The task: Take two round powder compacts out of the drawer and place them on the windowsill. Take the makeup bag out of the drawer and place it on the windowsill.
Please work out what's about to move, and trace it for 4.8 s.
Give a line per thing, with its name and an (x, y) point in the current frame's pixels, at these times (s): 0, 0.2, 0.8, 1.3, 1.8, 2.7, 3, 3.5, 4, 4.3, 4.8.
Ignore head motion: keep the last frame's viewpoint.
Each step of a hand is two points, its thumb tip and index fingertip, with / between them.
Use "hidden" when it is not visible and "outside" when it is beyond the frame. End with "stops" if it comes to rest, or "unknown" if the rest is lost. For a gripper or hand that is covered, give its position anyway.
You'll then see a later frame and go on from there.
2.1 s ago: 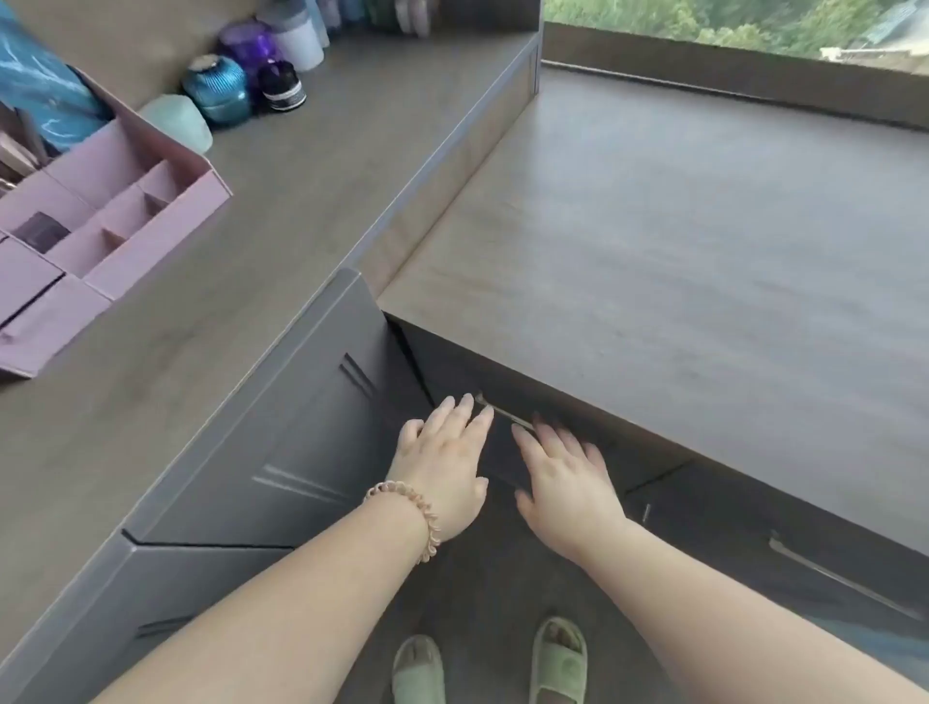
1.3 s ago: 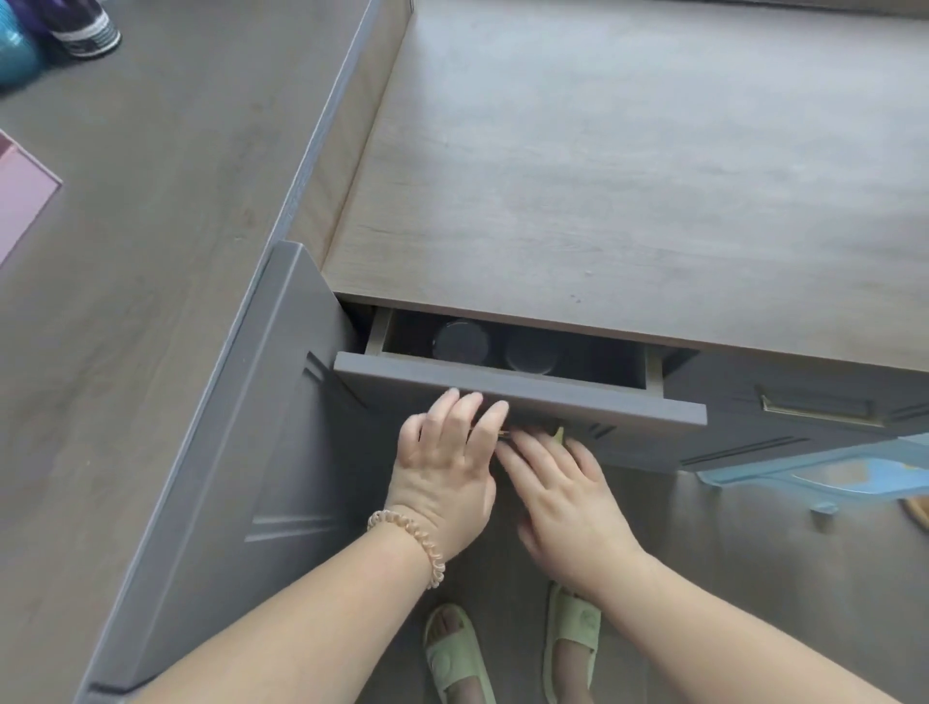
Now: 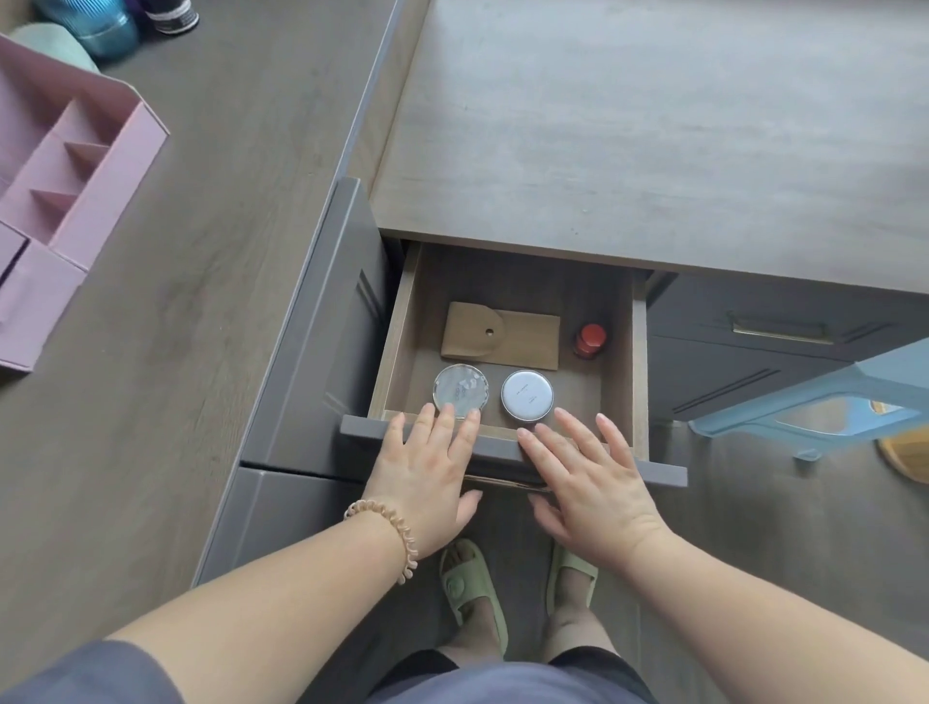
marbled round compact: (460, 389) (460, 389) (471, 388) (589, 301) outside outside outside outside stops
plain silver round compact: (527, 395) (527, 395) (526, 391) (683, 305) outside outside outside outside stops
left hand: (487, 480)/(474, 402) (512, 422)/(482, 358) (463, 413)/(456, 368) (605, 334)/(571, 252) outside outside outside outside (749, 348)/(688, 295) (576, 397)/(517, 346) (519, 372)/(474, 342)
right hand: (537, 500)/(529, 439) (549, 406)/(545, 361) (532, 410)/(500, 374) (657, 350)/(664, 273) outside outside outside outside (792, 327)/(756, 278) (619, 362)/(578, 323) (520, 346)/(496, 307)

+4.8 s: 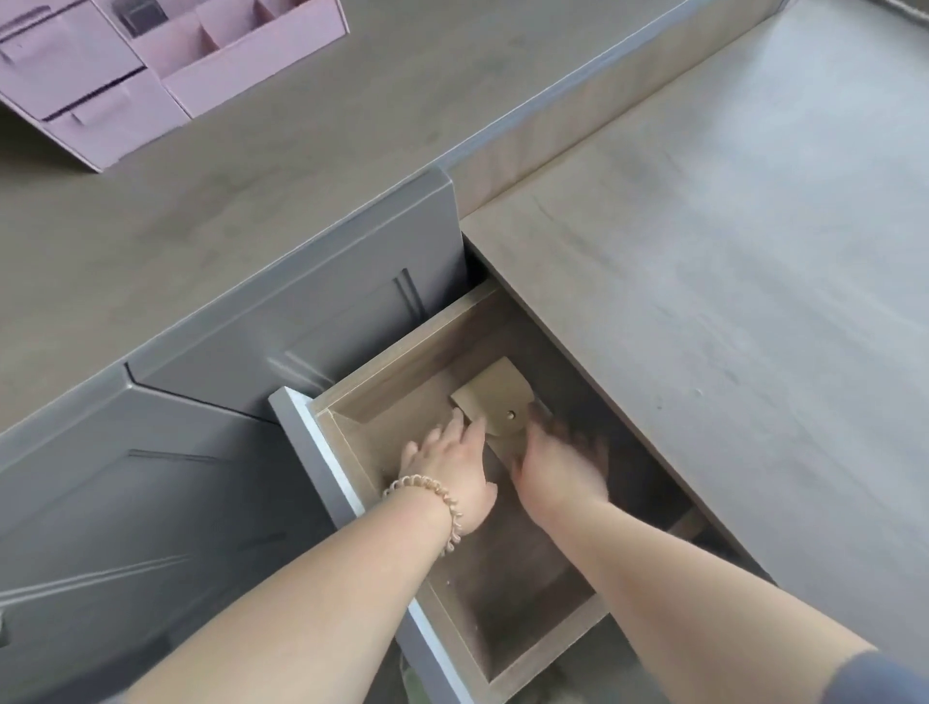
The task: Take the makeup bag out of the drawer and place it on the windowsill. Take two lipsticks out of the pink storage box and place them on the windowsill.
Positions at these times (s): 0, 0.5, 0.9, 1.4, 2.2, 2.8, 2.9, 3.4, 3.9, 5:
beige makeup pouch: (515, 421) (493, 440) (517, 430) hidden hidden hidden hidden hidden hidden hidden
left hand: (488, 477)/(480, 409) (483, 464)/(484, 435) (525, 428)/(485, 394) unknown
right hand: (520, 452)/(535, 395) (531, 461)/(517, 401) (537, 477)/(546, 411) unknown

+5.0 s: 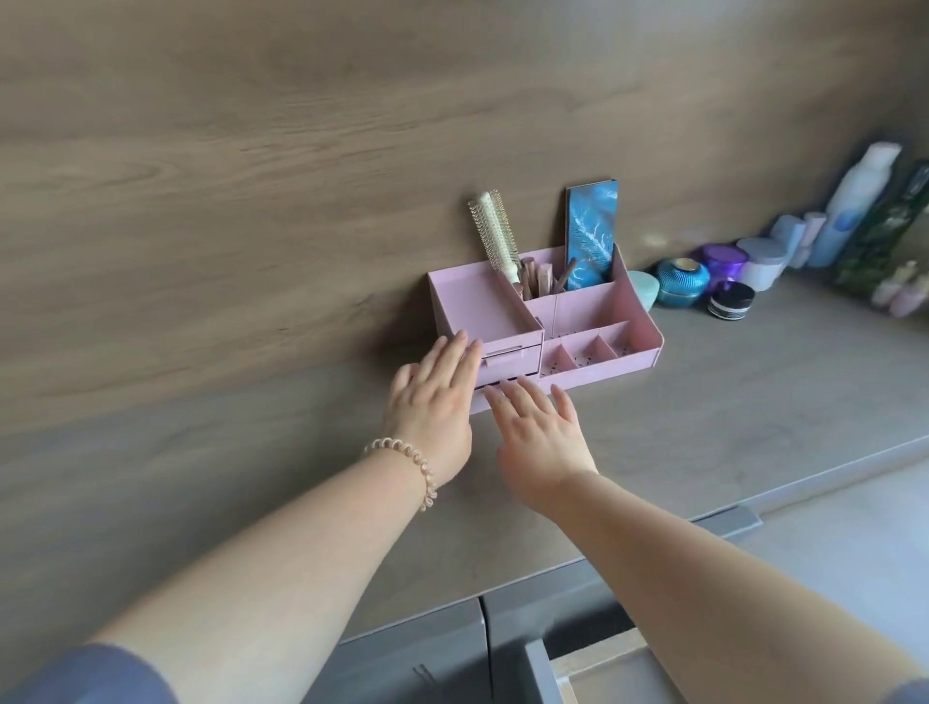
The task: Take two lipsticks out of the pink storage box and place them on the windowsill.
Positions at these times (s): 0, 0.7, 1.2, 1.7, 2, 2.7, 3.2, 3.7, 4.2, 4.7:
small pink organizer drawer: (501, 392) (502, 417) (516, 434) stops
slim pink lipstick with white end: hidden (458, 412) (458, 412) (528, 406) (572, 403) (685, 395) hidden hidden hidden hidden
black lipstick with red tip: hidden (525, 434) (525, 434) (525, 434) (517, 427) (732, 442) hidden hidden hidden hidden
black lipstick cap: hidden (520, 421) (520, 421) (520, 421) (518, 419) (716, 410) hidden hidden hidden hidden
left hand: (454, 402)/(474, 344) (444, 403)/(469, 351) (466, 412)/(473, 348) (510, 441)/(484, 413) (511, 438)/(495, 438) (685, 421)/(678, 404) unknown
right hand: (509, 437)/(490, 377) (537, 456)/(520, 440) (538, 487)/(525, 475) (530, 431)/(530, 408) (534, 423)/(533, 414) (713, 442)/(727, 407) unknown

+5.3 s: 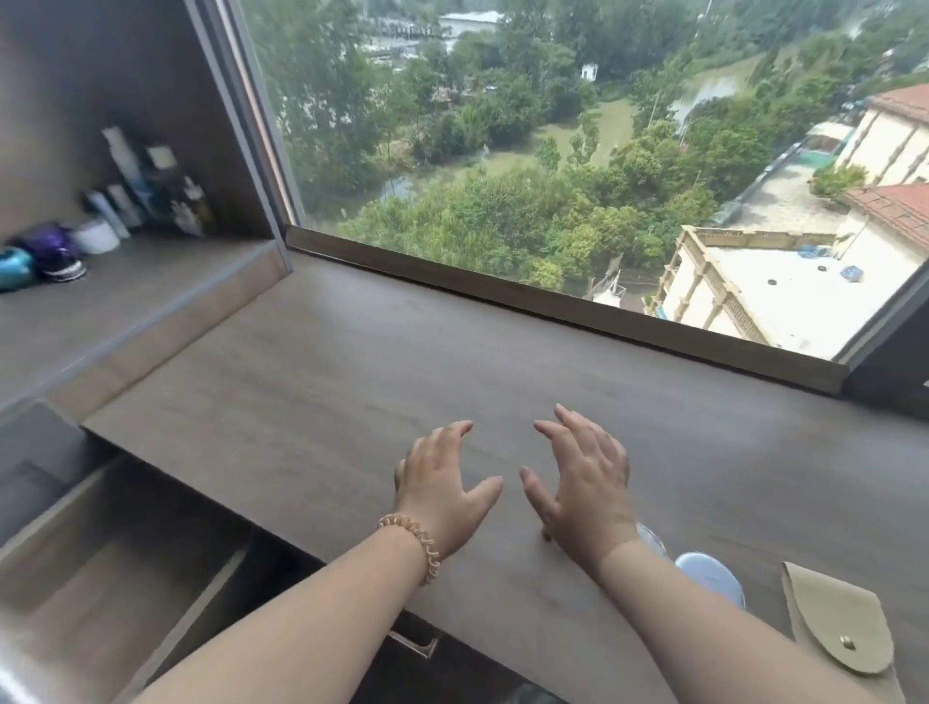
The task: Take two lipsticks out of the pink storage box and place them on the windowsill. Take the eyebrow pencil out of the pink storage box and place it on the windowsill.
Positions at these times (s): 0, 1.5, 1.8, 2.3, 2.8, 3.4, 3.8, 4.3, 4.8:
pair of brown eyebrow pencils: outside outside outside outside outside outside outside (86, 284) outside
left hand: (499, 468)/(470, 414) outside outside outside outside outside outside (21, 269)/(19, 268) outside
right hand: (523, 470)/(534, 434) outside outside outside outside outside outside (49, 266)/(31, 259) outside

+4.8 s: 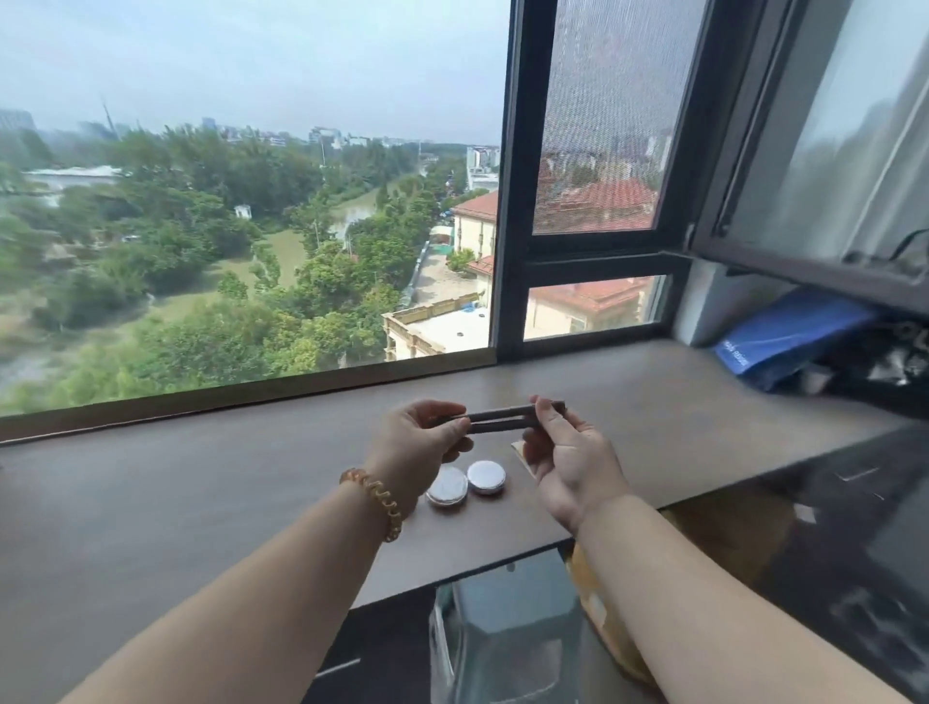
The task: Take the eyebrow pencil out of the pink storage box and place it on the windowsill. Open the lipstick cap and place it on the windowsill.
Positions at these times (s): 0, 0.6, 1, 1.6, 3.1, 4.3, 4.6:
black lipstick with red tip: (414, 494) (414, 494) (414, 494) (414, 494) (414, 494) (426, 437) (440, 429)
black lipstick cap: (413, 480) (413, 480) (413, 480) (413, 480) (413, 480) (413, 412) (423, 406)
pair of brown eyebrow pencils: (498, 420) (569, 450) (543, 463) (534, 449) hidden (514, 456) (514, 456)
left hand: (468, 425)/(468, 417) (549, 447)/(549, 450) (513, 469)/(504, 465) (537, 454)/(534, 456) (486, 468)/(479, 457) (428, 407)/(420, 404) (434, 387)/(432, 397)
right hand: (531, 403)/(530, 401) (587, 446)/(589, 439) (563, 471)/(563, 461) (537, 458)/(539, 456) (504, 470)/(494, 460) (425, 409)/(423, 410) (423, 415)/(431, 414)

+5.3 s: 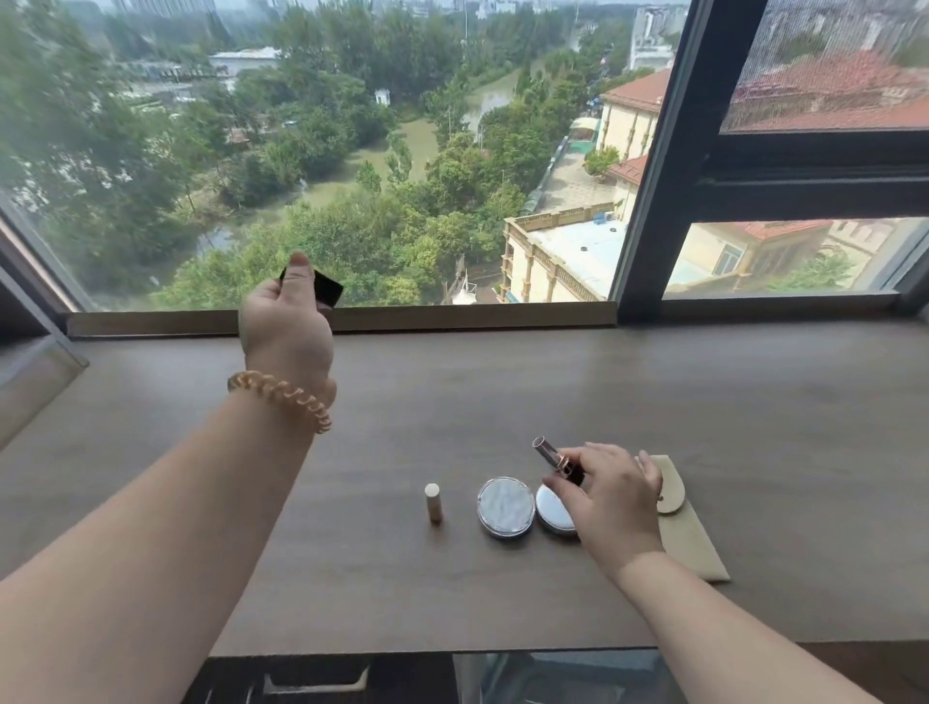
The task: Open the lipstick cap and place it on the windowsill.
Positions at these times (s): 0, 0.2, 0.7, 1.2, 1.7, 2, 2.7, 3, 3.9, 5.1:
slim pink lipstick with white end: (434, 504) (434, 504) (434, 504) (434, 504) (434, 504) (434, 504) (434, 504) (434, 504) (434, 504) (440, 420)
black lipstick with red tip: (559, 462) (529, 445) (494, 436) (479, 447) (457, 462) (444, 471) (462, 488) (456, 500) (454, 509) (454, 509)
black lipstick cap: (316, 287) (427, 376) (461, 438) (440, 435) (415, 450) (411, 463) (406, 504) (424, 521) (441, 532) (441, 532)
left hand: (295, 250)/(320, 285) (426, 357)/(434, 359) (512, 435)/(497, 428) (492, 432)/(476, 427) (468, 444)/(457, 445) (455, 463)/(448, 461) (425, 510)/(422, 495) (435, 535)/(425, 510) (423, 503)/(410, 461) (449, 429)/(435, 419)
right hand: (544, 479)/(550, 464) (513, 460)/(520, 438) (483, 454)/(493, 446) (481, 456)/(474, 441) (458, 471)/(446, 450) (435, 484)/(435, 455) (454, 500)/(462, 500) (453, 505)/(454, 501) (459, 538)/(470, 492) (472, 390)/(468, 412)

